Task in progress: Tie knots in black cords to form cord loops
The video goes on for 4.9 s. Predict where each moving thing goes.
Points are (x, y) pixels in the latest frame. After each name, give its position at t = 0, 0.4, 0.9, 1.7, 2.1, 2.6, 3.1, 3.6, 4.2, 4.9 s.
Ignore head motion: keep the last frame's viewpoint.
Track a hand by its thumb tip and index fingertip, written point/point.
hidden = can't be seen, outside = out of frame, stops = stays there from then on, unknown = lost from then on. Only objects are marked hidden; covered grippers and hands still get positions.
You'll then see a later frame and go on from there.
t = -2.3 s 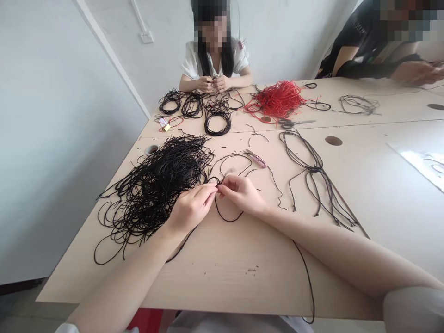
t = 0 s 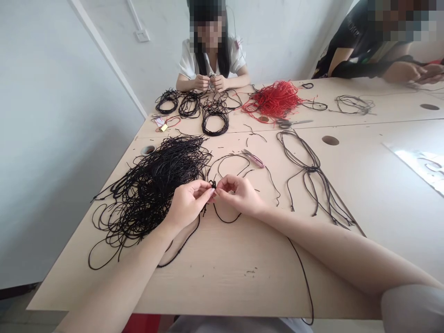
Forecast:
thick black knotted cord: (212, 191) (212, 191) (212, 188) (221, 193) (217, 191) (218, 193) (212, 188) stops
left hand: (214, 191)/(215, 189) (210, 191)/(215, 188) (213, 191)/(212, 194) (220, 196)/(222, 201) (217, 194)/(215, 196) (217, 197)/(217, 200) (210, 191)/(209, 195) (215, 194)/(214, 196) (214, 190)/(212, 184) (217, 195)/(215, 186)
right hand: (220, 191)/(219, 193) (218, 190)/(218, 193) (218, 190)/(218, 192) (226, 198)/(225, 202) (221, 194)/(219, 192) (223, 196)/(221, 196) (219, 193)/(218, 194) (223, 194)/(221, 194) (215, 198)/(215, 197) (220, 196)/(216, 190)

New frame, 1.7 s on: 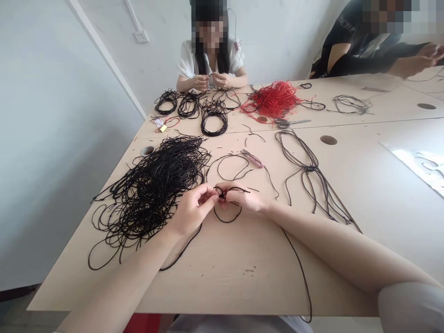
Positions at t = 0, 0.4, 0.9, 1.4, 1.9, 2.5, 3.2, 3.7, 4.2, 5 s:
thick black knotted cord: (219, 193) (215, 191) (217, 193) (210, 189) (216, 191) (211, 193) stops
left hand: (219, 196)/(220, 201) (215, 194)/(213, 197) (216, 197)/(216, 200) (209, 191)/(208, 195) (213, 194)/(212, 196) (212, 190)/(211, 184) (216, 195)/(213, 186) (212, 191)/(214, 189) (207, 190)/(209, 190) (209, 189)/(210, 191)
right hand: (224, 198)/(223, 202) (219, 194)/(218, 192) (221, 196)/(220, 196) (218, 193)/(217, 194) (222, 194)/(219, 194) (214, 198)/(213, 197) (219, 196)/(214, 190) (218, 194)/(214, 186) (215, 184)/(216, 189) (213, 191)/(216, 192)

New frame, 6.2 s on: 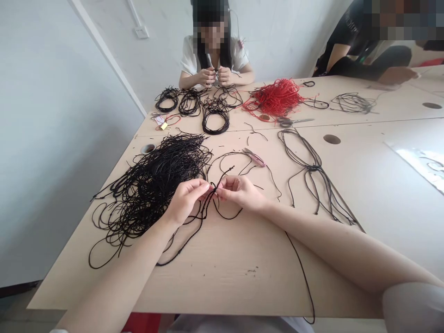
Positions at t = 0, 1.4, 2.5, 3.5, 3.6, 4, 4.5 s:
thick black knotted cord: (210, 195) (211, 192) (214, 189) (212, 185) (212, 185) (213, 187) (212, 190)

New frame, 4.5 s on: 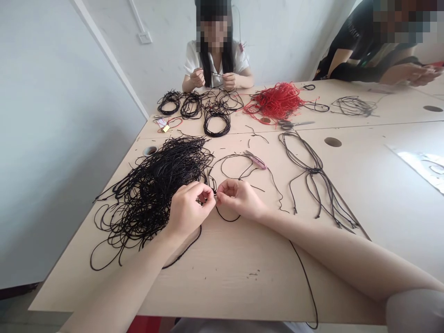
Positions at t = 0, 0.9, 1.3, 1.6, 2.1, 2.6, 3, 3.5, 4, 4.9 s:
left hand: (210, 193)/(210, 198) (210, 193)/(212, 194) (213, 189)/(214, 191) (215, 191)/(215, 193) (213, 195)/(213, 198) (211, 188)/(211, 189) (211, 196)/(213, 198) (209, 188)/(204, 194) (211, 188)/(209, 193) (216, 193)/(218, 195)
right hand: (220, 196)/(218, 197) (221, 195)/(219, 196) (222, 190)/(219, 191) (220, 191)/(218, 192) (219, 197)/(221, 198) (221, 193)/(219, 191) (222, 199)/(222, 198) (226, 192)/(222, 192) (221, 188)/(217, 186) (222, 197)/(221, 197)

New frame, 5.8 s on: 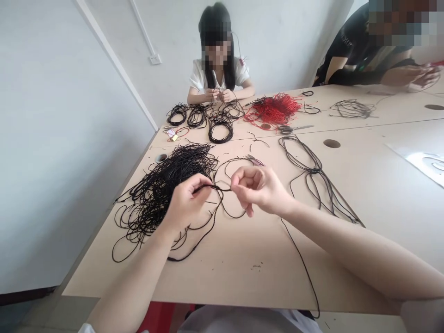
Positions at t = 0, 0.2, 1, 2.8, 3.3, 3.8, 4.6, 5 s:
thick black knotted cord: (217, 200) (168, 180) hidden hidden hidden hidden hidden hidden
thin black looped cord: (232, 200) (232, 200) (232, 200) (232, 200) (232, 200) (243, 186) (235, 181) (236, 184)
short black cord scrap: (231, 190) (251, 162) (265, 138) (259, 138) stops
left hand: (212, 188)/(212, 187) (173, 158)/(168, 169) (148, 170)/(141, 170) (230, 187)/(231, 188) (229, 185)/(229, 187) (231, 180)/(232, 182) (234, 175)/(235, 176) (237, 177)/(237, 180)
right hand: (233, 188)/(236, 189) (254, 159)/(258, 163) (267, 139)/(269, 141) (263, 134)/(262, 136) (267, 137)/(266, 141) (250, 177)/(250, 178) (238, 180)/(237, 180) (241, 180)/(237, 180)

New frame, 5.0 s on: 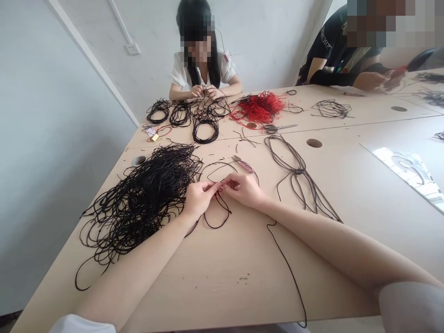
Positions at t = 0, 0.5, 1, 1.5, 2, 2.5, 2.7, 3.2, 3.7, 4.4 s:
left hand: (222, 184)/(222, 186) (227, 196)/(225, 201) (220, 184)/(221, 187) (220, 185)/(223, 186) (220, 182)/(222, 186) (219, 183)/(220, 189) (221, 183)/(222, 187) (218, 182)/(219, 184) (224, 188)/(223, 189) (224, 188)/(225, 190)
right hand: (226, 187)/(222, 187) (230, 180)/(215, 174) (231, 178)/(225, 176) (228, 184)/(225, 185) (227, 186)/(223, 185) (224, 185)/(223, 186) (225, 181)/(224, 182) (224, 186)/(223, 186) (225, 186)/(225, 190) (227, 184)/(229, 182)

